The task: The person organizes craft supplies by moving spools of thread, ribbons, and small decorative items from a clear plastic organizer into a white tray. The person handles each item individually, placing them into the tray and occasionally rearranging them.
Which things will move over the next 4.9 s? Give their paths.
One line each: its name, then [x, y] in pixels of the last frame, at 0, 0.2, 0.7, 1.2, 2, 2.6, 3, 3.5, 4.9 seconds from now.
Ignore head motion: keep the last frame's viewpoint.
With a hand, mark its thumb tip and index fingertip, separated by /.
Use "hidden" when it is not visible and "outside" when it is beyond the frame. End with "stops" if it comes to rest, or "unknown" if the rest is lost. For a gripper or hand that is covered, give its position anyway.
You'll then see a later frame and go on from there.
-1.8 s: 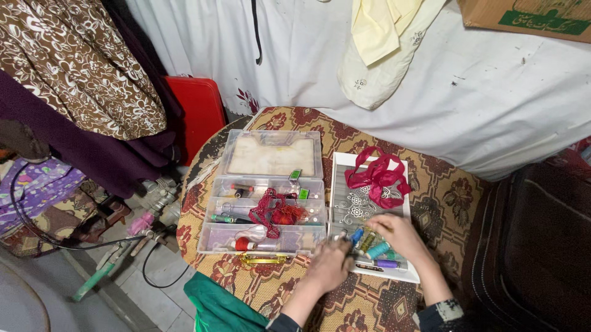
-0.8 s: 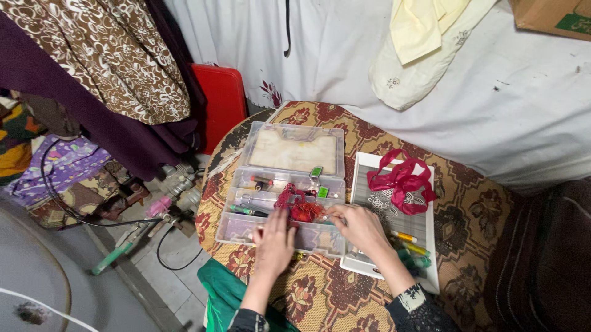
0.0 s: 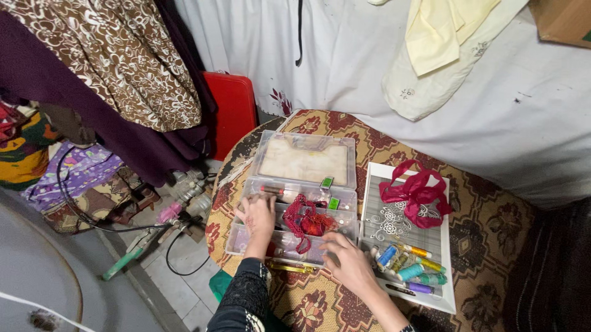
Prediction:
dark navy thread spool: [267, 192] [265, 190] [276, 191] [318, 213] [383, 278] [382, 282] [380, 286] [358, 275] [412, 249]
left hand: [273, 198]/[269, 197] [277, 195]/[269, 195] [285, 201]/[269, 197] [316, 226]/[311, 202] [357, 249]/[353, 243] [385, 262]/[382, 253] [383, 254]/[394, 240] [364, 251]/[372, 253] [411, 217]/[418, 225]
right hand: [324, 258]/[321, 250] [324, 258]/[320, 250] [322, 260]/[321, 254] [314, 248]/[324, 212] [384, 274]/[380, 255] [358, 247]/[351, 239] [412, 235]/[399, 246] [558, 221]/[528, 209] [444, 222]/[438, 241]

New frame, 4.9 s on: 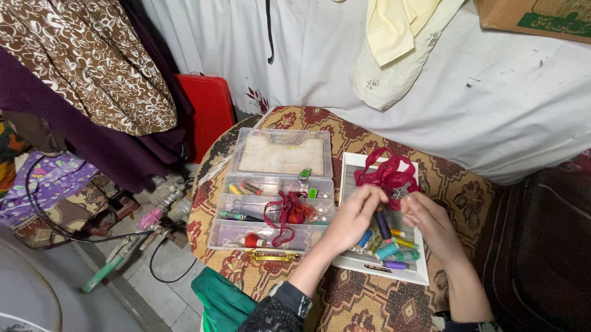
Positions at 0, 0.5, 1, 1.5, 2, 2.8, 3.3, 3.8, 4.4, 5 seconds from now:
dark navy thread spool: [382, 224] [390, 254] stops
brown thread spool with red ends: [251, 188] [251, 188] [251, 188] [251, 188] [251, 188] [251, 188] [246, 184] [247, 176] [350, 190] [358, 250]
left hand: [377, 193]/[385, 200] [353, 235]/[354, 233] [304, 224]/[304, 218] [287, 215]/[278, 200] [257, 218]/[255, 213] [242, 201]/[234, 194] [238, 196]/[234, 190] [235, 196]/[233, 188] [327, 208]/[329, 202] [332, 218]/[334, 215]
right hand: [409, 197]/[404, 215] [386, 236]/[381, 235] [417, 228]/[412, 218] [350, 217]/[352, 209] [294, 206]/[291, 190] [319, 180]/[319, 184] [254, 186]/[256, 177] [252, 187]/[257, 181] [358, 200]/[350, 201] [361, 245]/[359, 236]

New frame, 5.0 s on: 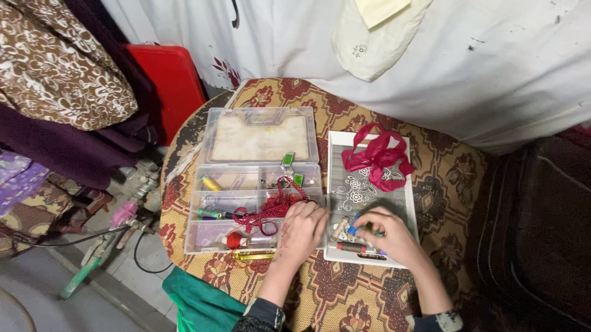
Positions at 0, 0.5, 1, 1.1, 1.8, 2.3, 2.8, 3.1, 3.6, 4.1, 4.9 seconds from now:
dark red lace trim: [270, 208] [270, 208] [270, 208] [270, 208] [270, 208] [270, 208] [270, 208] [270, 208] [270, 208] [270, 208] [259, 218]
left hand: [324, 217]/[326, 211] [335, 197]/[341, 189] [369, 216]/[378, 216] [382, 217]/[392, 216] [381, 197]/[389, 195] [415, 241]/[414, 226] [362, 211]/[358, 207] [350, 190]/[351, 194] [361, 196]/[361, 195] [347, 249]/[347, 223] [250, 235]/[236, 219]
right hand: [357, 240]/[353, 229] [329, 220]/[322, 207] [441, 195]/[426, 191] [437, 201]/[420, 189] [474, 198]/[458, 205] [500, 212]/[487, 210] [471, 222]/[473, 212] [407, 224]/[414, 199] [386, 215]/[378, 207] [412, 237]/[393, 219] [273, 228]/[265, 203]

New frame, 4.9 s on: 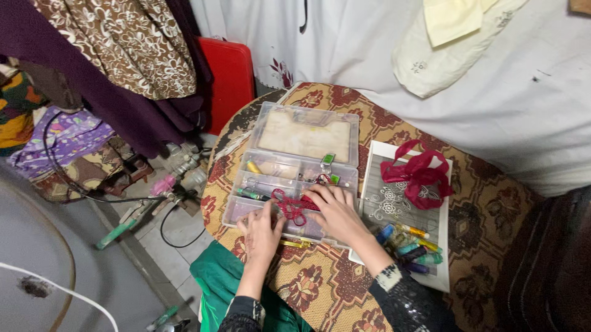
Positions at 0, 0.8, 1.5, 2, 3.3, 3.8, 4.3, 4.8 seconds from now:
dark red lace trim: [294, 206] [319, 178] [363, 153] [394, 173] [352, 210] [336, 175] [259, 151] [306, 155]
left hand: [283, 219]/[273, 202] [260, 190]/[258, 189] [315, 184]/[315, 177] [282, 163]/[281, 157] [312, 187]/[317, 156] [326, 160]/[340, 151] [229, 116]/[240, 105] [276, 112]/[296, 109]
right hand: [308, 215]/[304, 191] [379, 159]/[375, 152] [450, 137]/[440, 135] [555, 173]/[557, 166] [374, 171]/[362, 164] [351, 187]/[340, 170] [336, 203]/[329, 211] [340, 200]/[343, 173]

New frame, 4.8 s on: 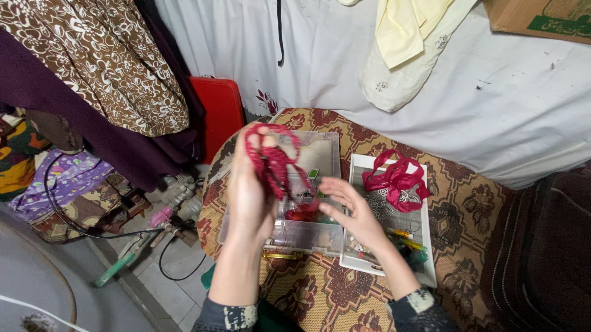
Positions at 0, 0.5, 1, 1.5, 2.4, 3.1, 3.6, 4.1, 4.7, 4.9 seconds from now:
pale yellow thread spool: [246, 188] [246, 188] [246, 188] [246, 188] [246, 188] [241, 188] [247, 180] [318, 190] [363, 222] [359, 219]
dark red lace trim: [274, 163] [341, 159] [387, 165] [393, 148] [373, 173] stops
left hand: [249, 131]/[265, 128] [338, 153]/[347, 141] [377, 177]/[379, 160] [376, 153]/[383, 136] [297, 196]/[303, 185] [230, 208]/[233, 189] [231, 210]/[233, 193] [292, 199]/[296, 207] [349, 203]/[346, 202] [347, 209]/[345, 210]
right hand: [320, 207]/[321, 183] [341, 210]/[352, 163] [393, 173]/[390, 159] [393, 153]/[390, 142] [343, 179]/[338, 173] [246, 189]/[245, 184] [246, 182]/[248, 181] [319, 197]/[315, 183] [373, 228]/[365, 212] [372, 227]/[364, 216]

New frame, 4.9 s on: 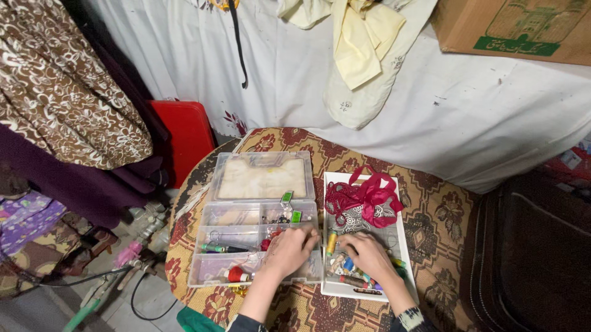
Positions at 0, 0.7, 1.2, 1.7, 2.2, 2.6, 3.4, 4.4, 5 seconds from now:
pale yellow thread spool: [331, 243] [336, 250] [340, 258] [343, 279] [361, 264] [342, 255] [338, 249] hidden hidden
red thread spool: [235, 274] [235, 274] [235, 274] [235, 274] [235, 274] [235, 274] [235, 274] [226, 270] [197, 274]
left hand: [316, 236]/[315, 237] [308, 208]/[313, 215] [361, 232]/[354, 234] [395, 148]/[396, 155] [289, 83]/[286, 93] [348, 209]/[349, 213] [288, 241]/[280, 241] [229, 275]/[221, 264] [272, 235]/[276, 224]
right hand: [344, 249]/[336, 239] [318, 247]/[311, 252] [391, 224]/[398, 211] [338, 222]/[327, 218] [370, 212]/[367, 230] [372, 227]/[369, 232] [346, 231]/[343, 229] [279, 250]/[279, 245] [282, 234]/[274, 224]

